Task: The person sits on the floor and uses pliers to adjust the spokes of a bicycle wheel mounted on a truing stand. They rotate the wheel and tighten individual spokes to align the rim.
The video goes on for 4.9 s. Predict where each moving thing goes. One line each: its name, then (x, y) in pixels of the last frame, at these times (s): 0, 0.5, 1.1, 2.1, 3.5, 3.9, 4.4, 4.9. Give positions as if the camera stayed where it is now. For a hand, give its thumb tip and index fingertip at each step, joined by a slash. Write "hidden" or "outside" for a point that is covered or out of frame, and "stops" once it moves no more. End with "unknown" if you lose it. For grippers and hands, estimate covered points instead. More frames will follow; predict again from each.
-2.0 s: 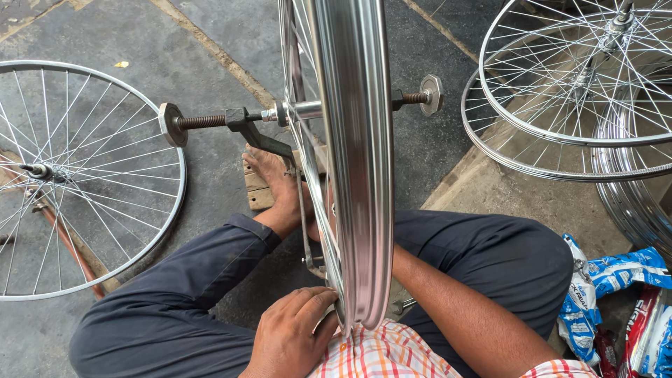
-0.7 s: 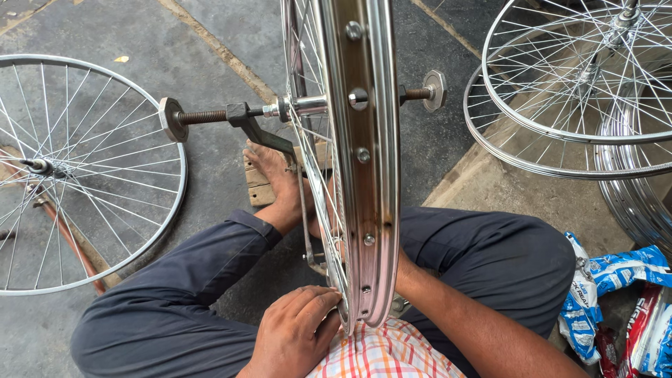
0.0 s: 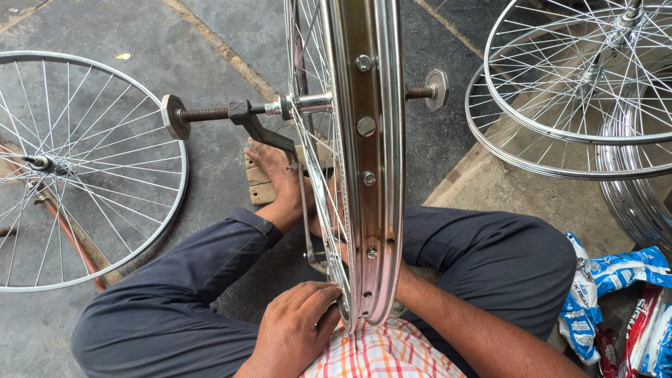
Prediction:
left hand: (339, 313)/(335, 292) (337, 315)/(335, 297) (340, 321)/(334, 299) (340, 321)/(336, 300) (345, 327)/(338, 309) stops
right hand: (337, 254)/(332, 251) (324, 234)/(315, 241) (332, 230)/(324, 234) (326, 248)/(318, 247) (316, 234)/(306, 228) (314, 237)/(305, 228) (321, 243)/(313, 231) (315, 239)/(316, 228)

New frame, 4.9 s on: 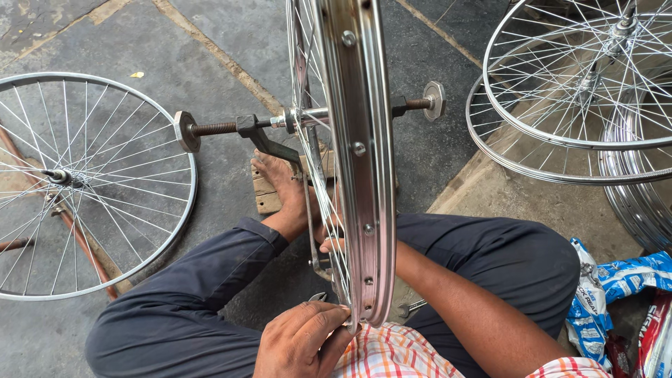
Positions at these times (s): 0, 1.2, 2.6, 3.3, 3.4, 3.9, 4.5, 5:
small metal spoke wrench: (351, 320) (348, 314) (332, 294) (347, 314) stops
left hand: (353, 335)/(343, 318) (342, 320)/(339, 300) (335, 306)/(326, 278) (344, 317)/(339, 297) (344, 316)/(339, 297) (344, 327)/(341, 307) (344, 319)/(339, 301) (344, 321)/(340, 302)
right hand: (320, 247)/(321, 236) (327, 243)/(321, 242) (320, 222)/(312, 220) (319, 220)/(314, 221) (322, 226)/(317, 228) (344, 231)/(340, 234) (332, 236)/(327, 239) (326, 242)/(318, 243)

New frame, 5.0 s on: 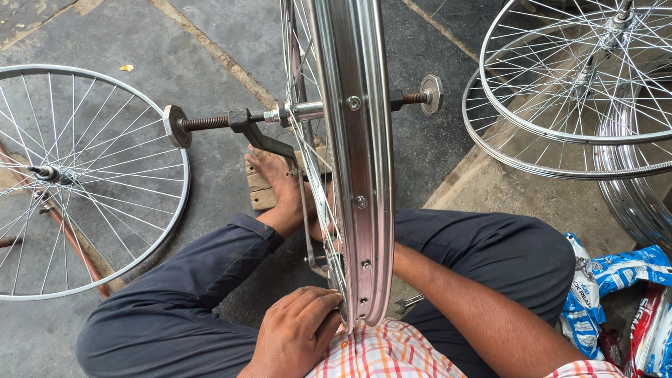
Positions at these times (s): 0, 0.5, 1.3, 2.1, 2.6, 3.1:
left hand: (340, 318)/(335, 299) (343, 326)/(337, 306) (350, 332)/(338, 311) (339, 316)/(337, 296) (340, 324)/(337, 303) (340, 323)/(337, 303)
right hand: (321, 238)/(314, 240) (330, 222)/(322, 225) (317, 247)/(310, 246) (313, 214)/(304, 212) (315, 239)/(308, 235) (319, 245)/(319, 234)

